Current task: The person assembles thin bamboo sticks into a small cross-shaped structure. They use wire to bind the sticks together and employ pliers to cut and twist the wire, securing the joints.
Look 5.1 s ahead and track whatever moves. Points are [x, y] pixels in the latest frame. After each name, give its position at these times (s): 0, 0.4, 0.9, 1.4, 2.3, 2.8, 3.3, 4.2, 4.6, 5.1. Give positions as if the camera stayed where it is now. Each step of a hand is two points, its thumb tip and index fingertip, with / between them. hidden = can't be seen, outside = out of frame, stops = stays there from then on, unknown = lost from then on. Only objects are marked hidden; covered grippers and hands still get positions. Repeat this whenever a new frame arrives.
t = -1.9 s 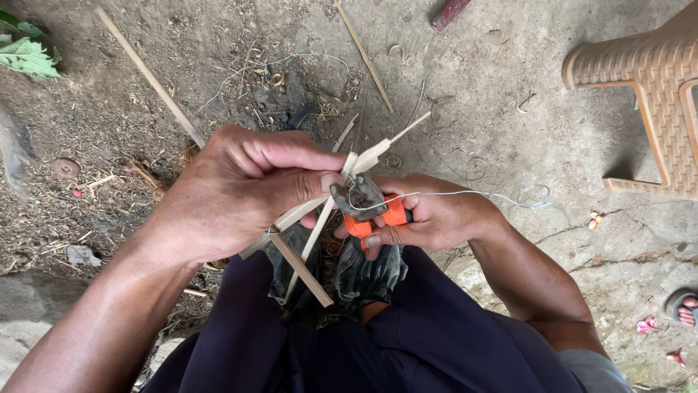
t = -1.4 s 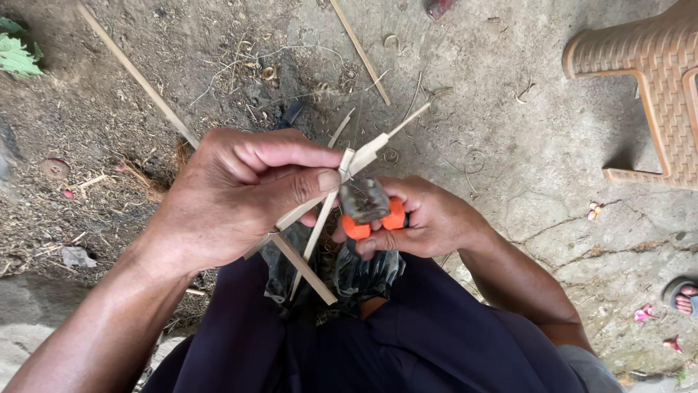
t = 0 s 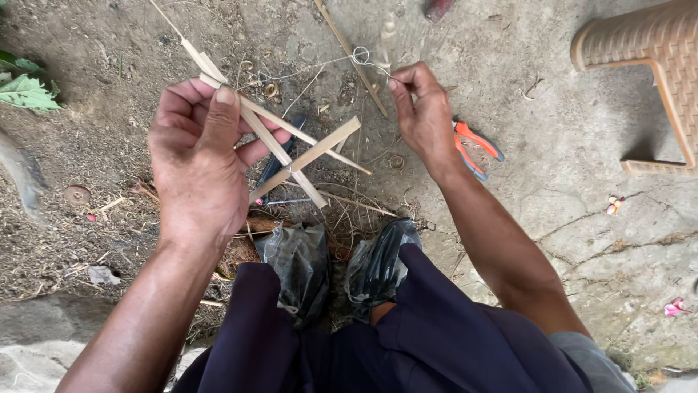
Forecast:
bamboo stick frame: [278, 145] [292, 147] [307, 152] [318, 175] [322, 184] [337, 195] [165, 292] [275, 381] [372, 299] [366, 273]
thin looped wire: [361, 58] [442, 36] [469, 27] [452, 130] [509, 157] [552, 145] [621, 123] [282, 307] [249, 132] [339, 132]
left hand: [225, 92]/[226, 90] [249, 99]/[250, 97] [257, 101]/[255, 95] [260, 114]/[258, 108] [356, 203]/[334, 149] [337, 198]/[280, 169] [429, 297]/[434, 271] [319, 282]/[334, 261] [360, 255]/[333, 203] [348, 242]/[267, 143]
right hand: [385, 76]/[389, 79] [444, 63]/[444, 66] [481, 94]/[469, 85] [392, 203]/[412, 166] [423, 209]/[427, 182] [444, 206]/[444, 181] [474, 269]/[471, 223] unknown

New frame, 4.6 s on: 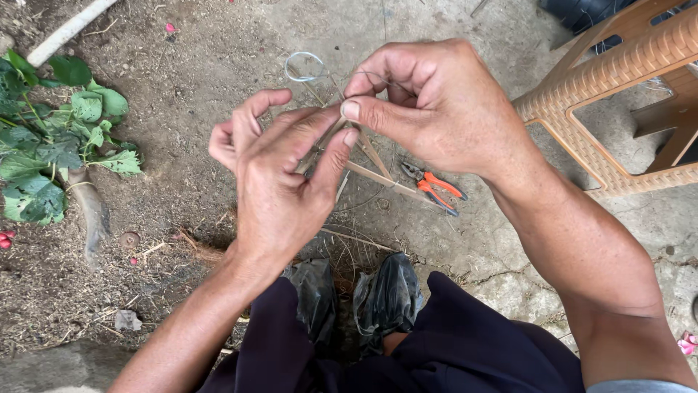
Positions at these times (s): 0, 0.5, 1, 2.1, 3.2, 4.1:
bamboo stick frame: [365, 169] [362, 174] [355, 194] [359, 226] [349, 181] [353, 171]
thin looped wire: [318, 72] [345, 84] [342, 106] [323, 166] hidden [304, 124]
left hand: [357, 144]/[344, 115] [352, 154]/[313, 111] [349, 156]/[352, 145] [366, 183]/[362, 160] [337, 139]/[323, 115] [348, 148]/[331, 131]
right hand: [350, 111]/[353, 103] [362, 120]/[363, 110] [366, 134]/[360, 118] [389, 170]/[375, 156] [368, 126]/[352, 130] [354, 135]/[347, 131]

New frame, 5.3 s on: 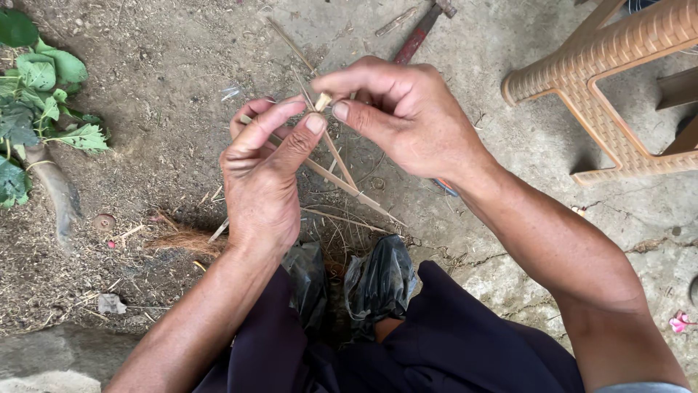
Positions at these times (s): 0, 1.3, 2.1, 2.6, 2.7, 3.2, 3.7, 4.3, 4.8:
bamboo stick frame: [327, 170] [334, 186] [335, 186] [332, 183] [332, 182] [268, 142] [281, 136] [310, 125] [318, 118]
thin looped wire: [234, 94] [224, 127] [255, 86] [239, 109] [237, 114] [345, 155] [378, 195] [330, 118] [322, 120]
left hand: [318, 131]/[300, 103] [331, 144]/[317, 121] [340, 145]/[326, 121] [344, 145]/[330, 121] [341, 145]/[326, 123] [343, 137]/[331, 124] [333, 140]/[324, 138] [319, 128]/[297, 113] [312, 124]/[311, 110]
right hand: [337, 111]/[323, 90] [350, 108]/[364, 84] [354, 116]/[350, 102] [361, 123]/[354, 96] [360, 126]/[360, 91] [363, 125]/[369, 94] [337, 146]/[343, 89] [331, 135]/[333, 101] [327, 138]/[324, 98]

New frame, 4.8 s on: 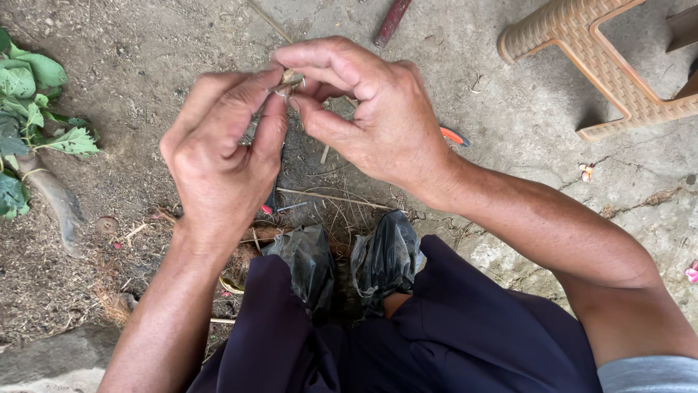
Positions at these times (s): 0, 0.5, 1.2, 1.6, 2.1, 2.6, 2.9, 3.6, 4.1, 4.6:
bamboo stick frame: [286, 84] [286, 91] [285, 111] [289, 119] [278, 115] [262, 114] [285, 141] [305, 170] [315, 182] [313, 177]
thin looped wire: [290, 85] [295, 96] [290, 120] [294, 127] [289, 119] [291, 124] [293, 125] [310, 126] [312, 146] [306, 140]
left hand: [281, 92]/[277, 76] [284, 100]/[277, 82] [286, 122]/[276, 104] [296, 133]/[281, 113] [284, 130]/[276, 123] [260, 120]/[258, 121] [278, 127]/[272, 127] [299, 152]/[295, 138] [304, 162]/[302, 147] [305, 155]/[303, 145]
right hand: [298, 104]/[287, 59] [302, 110]/[291, 72] [302, 121]/[296, 103] [306, 126]/[310, 124] [309, 129]/[310, 118] [308, 146]/[316, 138] [306, 119]/[321, 112] [327, 113]/[328, 105] [327, 149]/[331, 135] [322, 135]/[313, 120]

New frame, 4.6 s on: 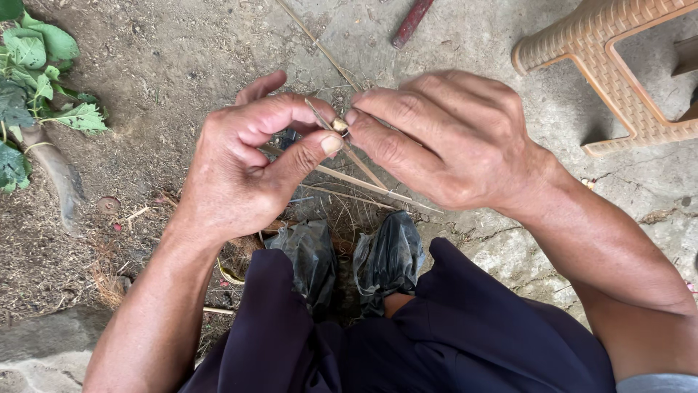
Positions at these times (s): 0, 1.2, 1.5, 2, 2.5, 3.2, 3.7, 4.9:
bamboo stick frame: [344, 169] [346, 169] [350, 169] [350, 163] [339, 156] [357, 159] [347, 169] [327, 170]
orange-handled pliers: hidden hidden hidden [444, 140] [461, 110] [432, 142] [427, 148] [430, 163]
thin looped wire: [346, 133] [352, 138] [379, 135] [393, 106] [394, 82] [394, 111] [386, 114] [408, 188]
left hand: [337, 148]/[337, 138] [340, 154]/[338, 142] [348, 157]/[345, 150] [332, 144]/[325, 136] [327, 122]/[327, 117] [345, 156]/[345, 149] [336, 158]/[334, 149] [333, 167]/[330, 176]
right hand: [361, 130]/[355, 114] [369, 142]/[369, 132] [357, 143]/[372, 135] [429, 102]/[433, 80] [446, 103]/[439, 107] [471, 154]/[455, 100] [464, 153]/[457, 116] [457, 179]/[461, 102]

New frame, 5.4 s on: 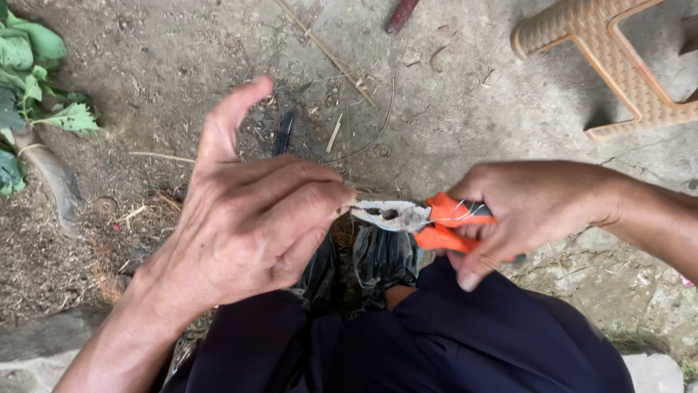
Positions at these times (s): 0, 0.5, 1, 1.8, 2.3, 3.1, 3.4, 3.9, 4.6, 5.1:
bamboo stick frame: [345, 203] [298, 156] [330, 187] [309, 164] [331, 177] [310, 159] [319, 151] [320, 161] [320, 153] [328, 154]
orange-handled pliers: [431, 218] [413, 147] [419, 206] [411, 177] [418, 191] [404, 165] [420, 214] [414, 159] [424, 208] [417, 215]
thin looped wire: [456, 210] [414, 105] [396, 158] [377, 216] [400, 210] [375, 129] [381, 156] [391, 197] [402, 250] [410, 228]
left hand: [342, 193]/[345, 207] [305, 152]/[303, 157] [329, 169]/[332, 182] [320, 149]/[316, 155] [329, 175]/[329, 174] [304, 147]/[309, 146] [340, 173]/[341, 182] [316, 159]/[316, 154] [329, 187]/[333, 193] [334, 180]/[339, 189]
right hand: [463, 288]/[458, 256] [445, 165]/[457, 78] [445, 280]/[433, 245] [445, 200]/[429, 152] [446, 252]/[435, 213] [444, 170]/[428, 142] [431, 270]/[436, 256] [445, 176]/[444, 109] [463, 243]/[426, 219] [439, 270]/[431, 242]

